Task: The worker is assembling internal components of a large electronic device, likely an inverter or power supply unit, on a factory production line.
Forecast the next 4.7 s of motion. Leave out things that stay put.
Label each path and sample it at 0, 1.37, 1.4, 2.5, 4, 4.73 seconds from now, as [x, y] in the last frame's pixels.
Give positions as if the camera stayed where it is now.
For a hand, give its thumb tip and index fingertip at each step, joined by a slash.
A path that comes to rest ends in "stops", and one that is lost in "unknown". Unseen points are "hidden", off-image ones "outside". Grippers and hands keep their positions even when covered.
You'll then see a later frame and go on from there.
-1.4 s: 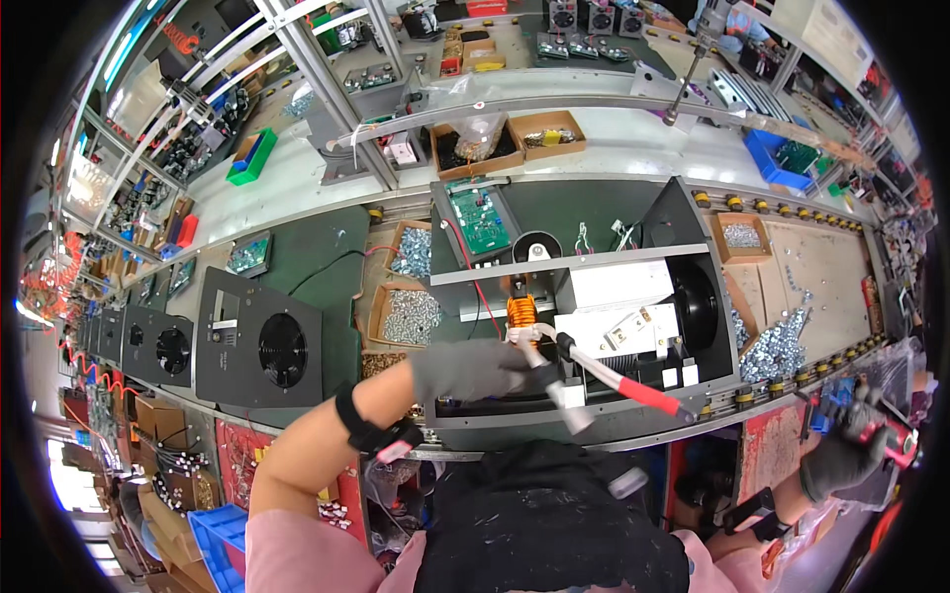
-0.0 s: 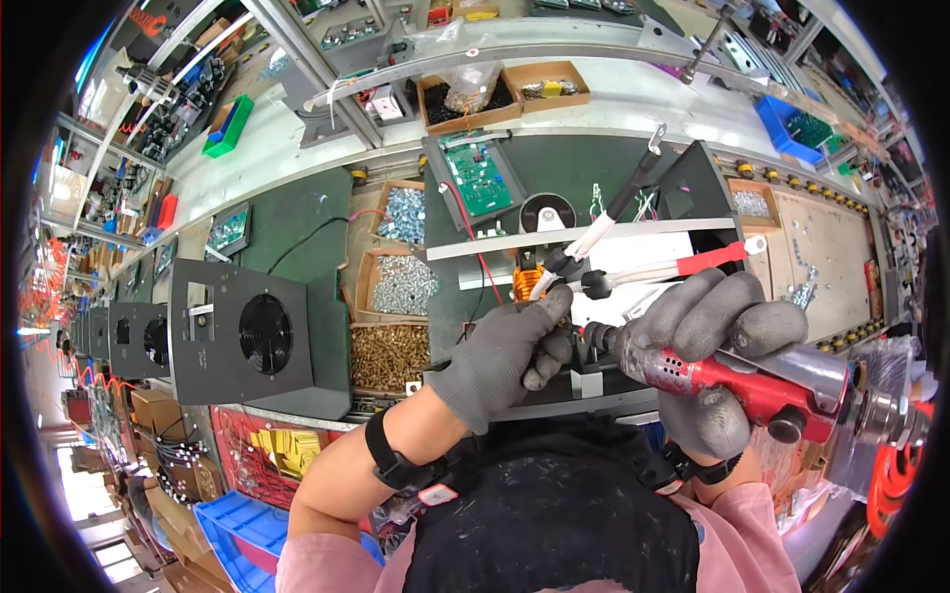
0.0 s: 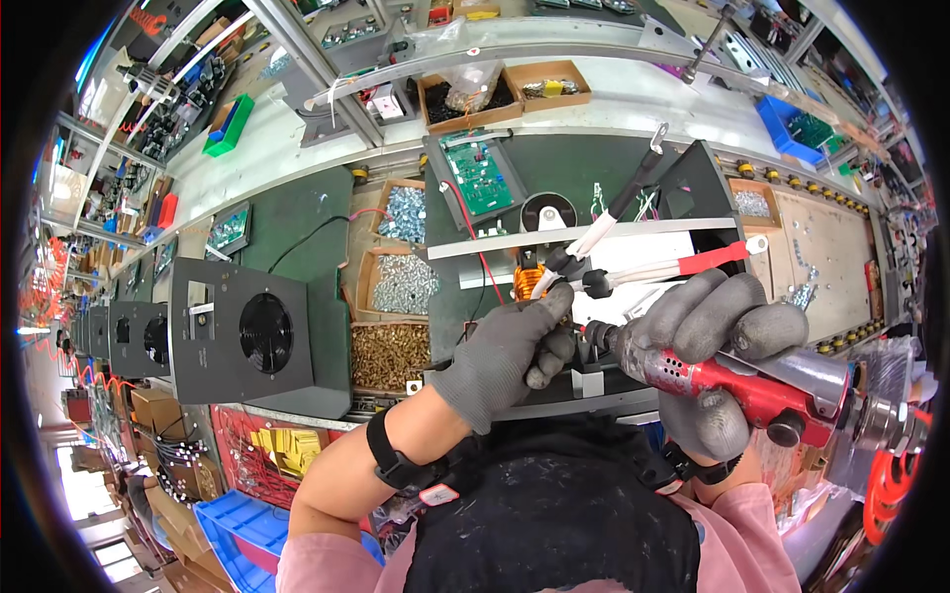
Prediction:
red pneumatic screwdriver: [735, 381] [807, 359] [808, 360] [736, 311] [670, 301] [729, 418]
thin red wire: [484, 267] [471, 266] [472, 267] [481, 287] [490, 271] [496, 297]
left hand: [560, 288]/[565, 327] [479, 311]/[472, 303] [474, 315]/[467, 308] [562, 332]/[551, 331] [540, 342]/[528, 336] [512, 350]/[547, 351]
right hand: [690, 409]/[749, 336] [820, 395]/[841, 328] [822, 395]/[843, 328] [721, 319]/[736, 264] [594, 303]/[609, 280] [754, 459]/[788, 331]

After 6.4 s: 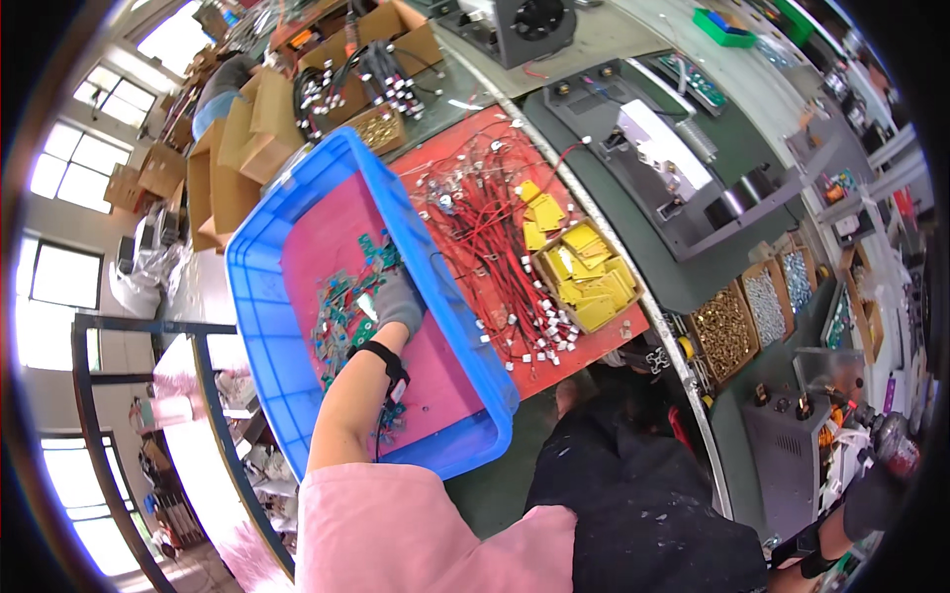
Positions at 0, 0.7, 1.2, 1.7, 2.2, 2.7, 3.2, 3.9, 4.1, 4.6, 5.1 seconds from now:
red pneumatic screwdriver: hidden hidden hidden hidden hidden [865, 531] [864, 522] [862, 526] [863, 523] [850, 535] [845, 559]
small green circuit board with wires: [371, 304] [377, 300] [783, 442] [801, 488] hidden hidden hidden [816, 478] [813, 472] [808, 537] [808, 537]
open dark metal device chassis: [809, 445] [809, 445] [809, 445] [809, 445] [809, 445] [809, 445] [809, 445] [809, 445] [809, 445] [800, 462] [798, 486]
left hand: [417, 286]/[403, 274] [371, 296]/[369, 247] [818, 453]/[805, 432] [824, 502]/[814, 495] [820, 499]/[814, 495] [821, 500]/[814, 497] [815, 503]/[810, 499] [837, 483]/[842, 476] [835, 468]/[839, 464] [788, 332]/[784, 325] [726, 399]/[731, 392]

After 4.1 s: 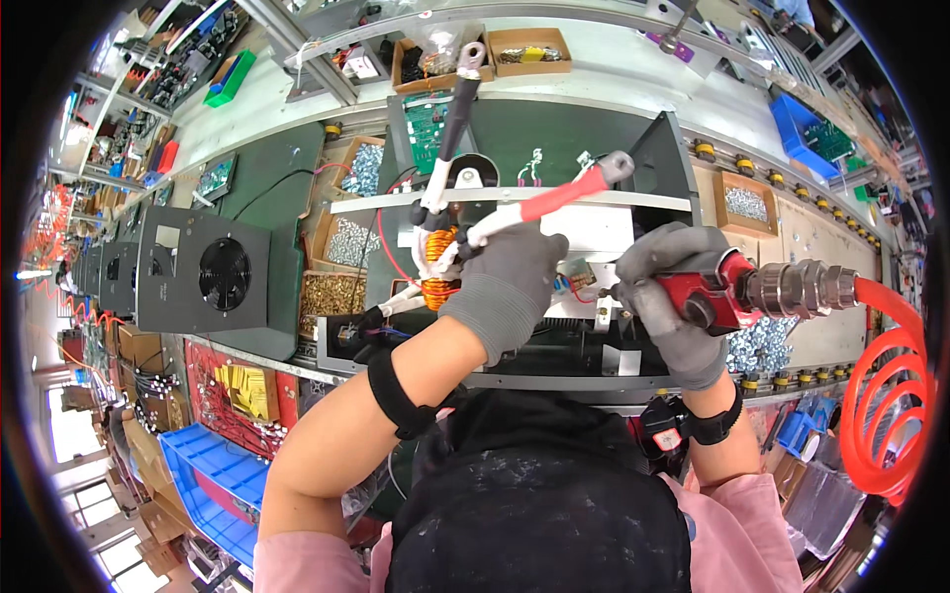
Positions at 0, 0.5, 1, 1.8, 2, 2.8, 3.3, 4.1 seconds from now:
red pneumatic screwdriver: [701, 291] [747, 287] [816, 293] [839, 355] [837, 428] [845, 434] [847, 406] [853, 415]
small green circuit board with wires: [568, 282] [681, 342] [681, 342] [681, 342] [681, 342] [681, 342] hidden hidden
open dark metal device chassis: [520, 279] [551, 286] [608, 293] [640, 288] stops
left hand: [538, 274]/[553, 254] [303, 290]/[311, 280] [421, 329]/[426, 315] [387, 302]/[402, 292] [495, 325]/[510, 331] [704, 331]/[687, 359] [721, 329]/[712, 339] [720, 317]/[708, 338]
right hand: [633, 288]/[652, 257] [731, 275]/[738, 240] [800, 282]/[802, 257] [848, 343]/[863, 310] [862, 455]/[885, 402] [831, 455]/[864, 419] [839, 426]/[869, 387] [845, 437]/[873, 398]

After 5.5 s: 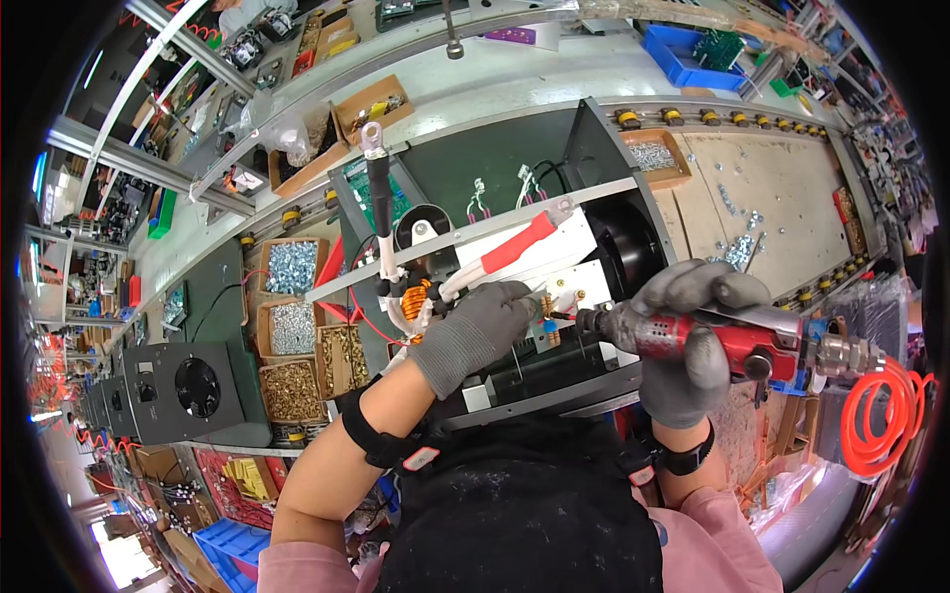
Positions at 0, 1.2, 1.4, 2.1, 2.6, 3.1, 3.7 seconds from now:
red pneumatic screwdriver: [712, 341] [663, 343] [649, 342] [578, 322] [461, 364] [378, 379] [307, 382]
white cable with red sleeve: [502, 256] [331, 209] [385, 219] [469, 297] [387, 312] [352, 329] hidden
small green circuit board with wires: [540, 323] [412, 362] stops
left hand: [531, 306]/[528, 310] [348, 192]/[353, 194] [394, 219]/[418, 230] [453, 309]/[455, 298] [383, 324]/[395, 313] [355, 340]/[366, 326] [355, 328]/[358, 319]
right hand: [700, 348]/[732, 288] [621, 337]/[668, 295] [614, 342]/[666, 301] [585, 352]/[618, 297] [452, 391]/[514, 360] [359, 411]/[407, 372] [308, 389]/[309, 355]

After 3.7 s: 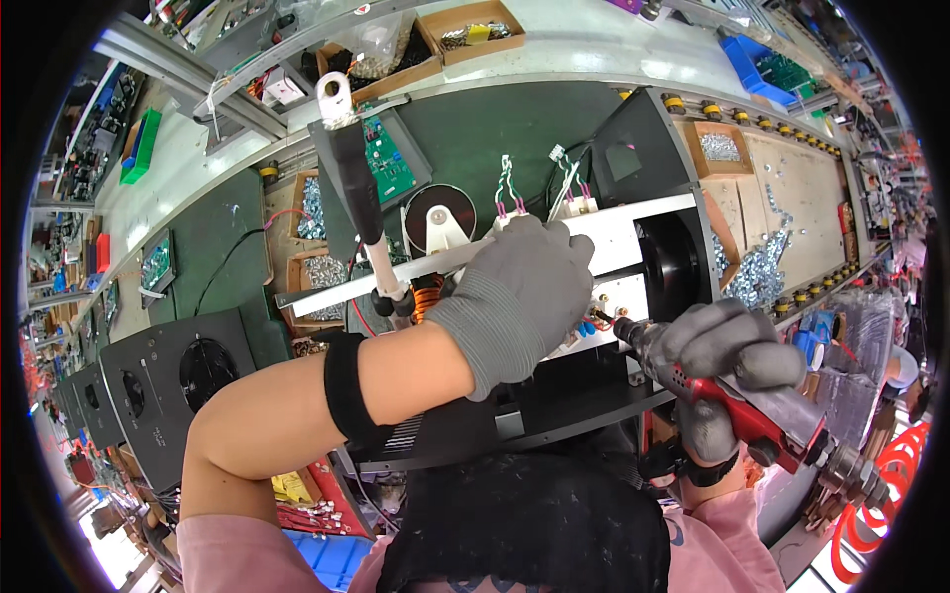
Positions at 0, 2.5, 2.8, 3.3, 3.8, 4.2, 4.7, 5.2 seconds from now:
red pneumatic screwdriver: [730, 397] [733, 399] [727, 409] [724, 368] [710, 436] [713, 318] [807, 465] [834, 523]
left hand: [548, 299]/[544, 287] [553, 313]/[529, 283] [546, 283]/[536, 275] [538, 273]/[529, 271] [544, 273]/[533, 268] [539, 267]/[532, 256] [588, 241]/[597, 218] [653, 281]/[641, 273]
right hand: [690, 406]/[750, 364] [708, 383]/[756, 327] [700, 397]/[760, 346] [663, 340]/[713, 292] [676, 405]/[721, 392] [617, 301]/[656, 249] [754, 454]/[825, 406] [809, 540]/[856, 482]

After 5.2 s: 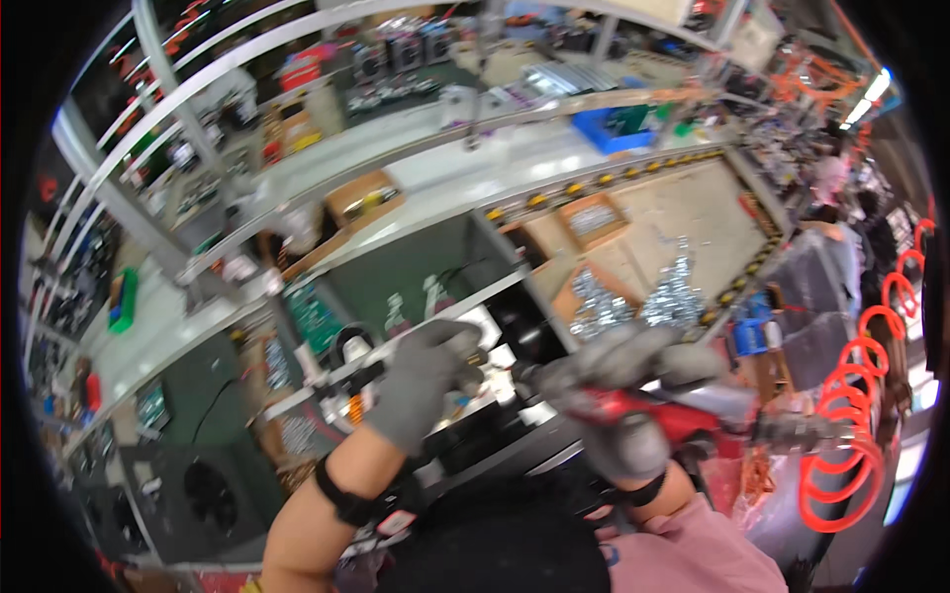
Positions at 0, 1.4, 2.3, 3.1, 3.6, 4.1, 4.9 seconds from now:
red pneumatic screwdriver: [661, 412] [543, 396] [551, 350] [484, 396] [476, 384] [478, 371] [487, 362]
white cable with black sleeve: hidden [303, 324] [432, 397] [444, 397] [446, 396] [449, 395] [457, 390]
left hand: [473, 335]/[480, 337] [318, 334]/[288, 313] [413, 396]/[418, 387] [417, 391]/[420, 385] [432, 379]/[430, 350] [433, 353]/[432, 313] [437, 400]/[446, 350]
right hand: [629, 434]/[663, 372] [550, 424]/[593, 328] [576, 355]/[583, 274] [455, 402]/[450, 367] [440, 395]/[431, 364] [448, 383]/[449, 343] [466, 377]/[477, 323]

